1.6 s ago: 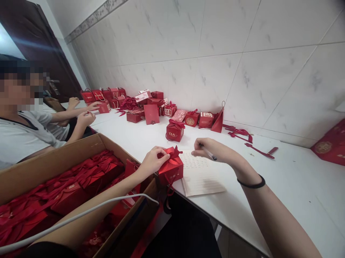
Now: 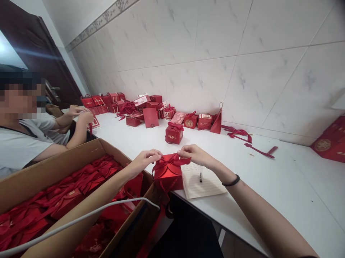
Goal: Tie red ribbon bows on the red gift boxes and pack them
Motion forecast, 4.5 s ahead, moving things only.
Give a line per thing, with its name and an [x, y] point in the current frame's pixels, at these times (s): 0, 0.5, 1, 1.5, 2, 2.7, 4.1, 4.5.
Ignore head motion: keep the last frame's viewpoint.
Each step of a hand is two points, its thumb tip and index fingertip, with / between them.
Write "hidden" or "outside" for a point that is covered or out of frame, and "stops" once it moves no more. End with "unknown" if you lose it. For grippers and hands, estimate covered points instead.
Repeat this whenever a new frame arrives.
shiny red gift box with ribbon bow: [169, 173] [170, 173] [172, 172] [172, 172] [172, 172] [175, 174] [172, 168] [175, 169]
left hand: [161, 156]/[160, 163] [163, 154]/[165, 162] [166, 156]/[164, 159] [164, 159]/[162, 159] [167, 156]/[166, 160] [169, 159]/[166, 166] [166, 160]/[167, 160] [165, 159]/[167, 159]
right hand: [176, 152]/[181, 158] [178, 153]/[180, 155] [179, 151]/[179, 149] [182, 154]/[178, 151] [181, 154]/[177, 151] [177, 154]/[176, 154] [159, 184]/[160, 180] [162, 181]/[161, 181]

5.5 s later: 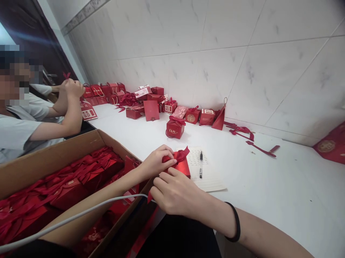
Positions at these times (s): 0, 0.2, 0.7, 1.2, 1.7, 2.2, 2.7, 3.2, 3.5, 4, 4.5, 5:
shiny red gift box with ribbon bow: [178, 166] [176, 162] [173, 164] [173, 164] [172, 164] [172, 164] [173, 165] [173, 163] [173, 165] [173, 164] [173, 165] [169, 162]
left hand: [175, 159]/[172, 162] [175, 161]/[172, 162] [169, 155]/[168, 157] [170, 153]/[169, 155] [170, 153]/[169, 155] [170, 154]/[169, 155] [170, 153]/[171, 155] [171, 152]/[171, 154] [171, 152]/[171, 154] [171, 152]/[171, 156] [170, 149]/[170, 153] [162, 155]/[163, 156]
right hand: [155, 186]/[158, 195] [153, 189]/[162, 186] [182, 149]/[187, 153] [186, 161]/[192, 163] [188, 168]/[199, 169] [188, 137]/[191, 147] [178, 150]/[176, 150] [181, 147]/[179, 147] [179, 150]/[179, 150] [184, 150]/[186, 157] [185, 151]/[192, 157] [173, 171]/[168, 170]

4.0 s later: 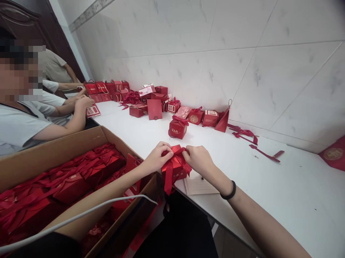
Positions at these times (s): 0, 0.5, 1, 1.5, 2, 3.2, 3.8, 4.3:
left hand: [173, 153]/[172, 157] [172, 150]/[172, 154] [164, 155]/[165, 156] [167, 154]/[166, 157] [169, 154]/[165, 160] [163, 156]/[166, 154] [162, 156]/[163, 157] [165, 156]/[166, 151]
right hand: [186, 151]/[188, 158] [187, 153]/[195, 159] [174, 172]/[169, 171] [176, 170]/[174, 175] [176, 172]/[176, 177] [180, 171]/[177, 176] stops

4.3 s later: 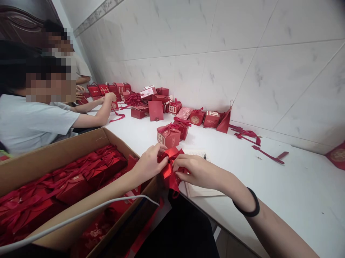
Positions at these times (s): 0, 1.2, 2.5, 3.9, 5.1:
left hand: [166, 157]/[167, 152] [161, 158]/[166, 154] [162, 154]/[163, 159] [162, 154]/[164, 159] [165, 151]/[160, 159]
right hand: [180, 171]/[177, 176] [181, 177]/[180, 180] [181, 180]/[181, 184] [176, 152]/[184, 159] [178, 151]/[186, 160]

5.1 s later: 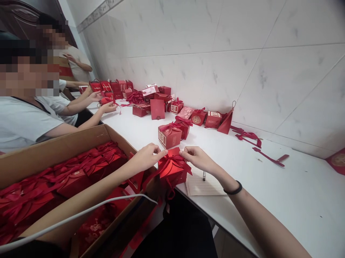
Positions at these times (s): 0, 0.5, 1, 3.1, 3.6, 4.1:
shiny red gift box with ribbon bow: [174, 168] [173, 169] [173, 169] outside hidden hidden
clear pen with black ends: [204, 174] [204, 174] [204, 174] hidden [205, 166] [241, 163]
left hand: [166, 150]/[161, 158] [162, 155]/[157, 162] [160, 152]/[160, 159] outside/[11, 203] [46, 198]/[37, 195] [186, 152]/[187, 150]

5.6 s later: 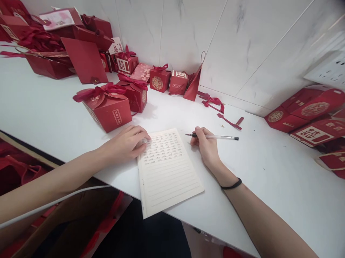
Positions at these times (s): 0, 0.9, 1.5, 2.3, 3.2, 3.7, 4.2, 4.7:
clear pen with black ends: [213, 136] [179, 157] [178, 157] [174, 157] [191, 147] [194, 151] [200, 159] [200, 159]
lined paper notepad: [167, 171] [167, 171] [167, 171] [167, 171] [167, 171] [181, 188] [187, 205] [190, 210]
red gift box with cream label and bow: [109, 109] [109, 109] [109, 109] [109, 109] [105, 114] [114, 153] [102, 166] [99, 170]
left hand: [147, 144]/[150, 142] [151, 156]/[153, 145] [151, 157]/[153, 145] [148, 159]/[152, 147] [103, 113]/[83, 93] [98, 165]/[88, 126] [100, 181]/[91, 138] [110, 144]/[108, 143]
right hand: [195, 127]/[195, 137] [155, 160]/[166, 168] [156, 161]/[167, 168] [154, 163]/[164, 166] [196, 137]/[188, 128] [187, 138]/[180, 136] [100, 146]/[103, 153] [99, 169]/[91, 171]

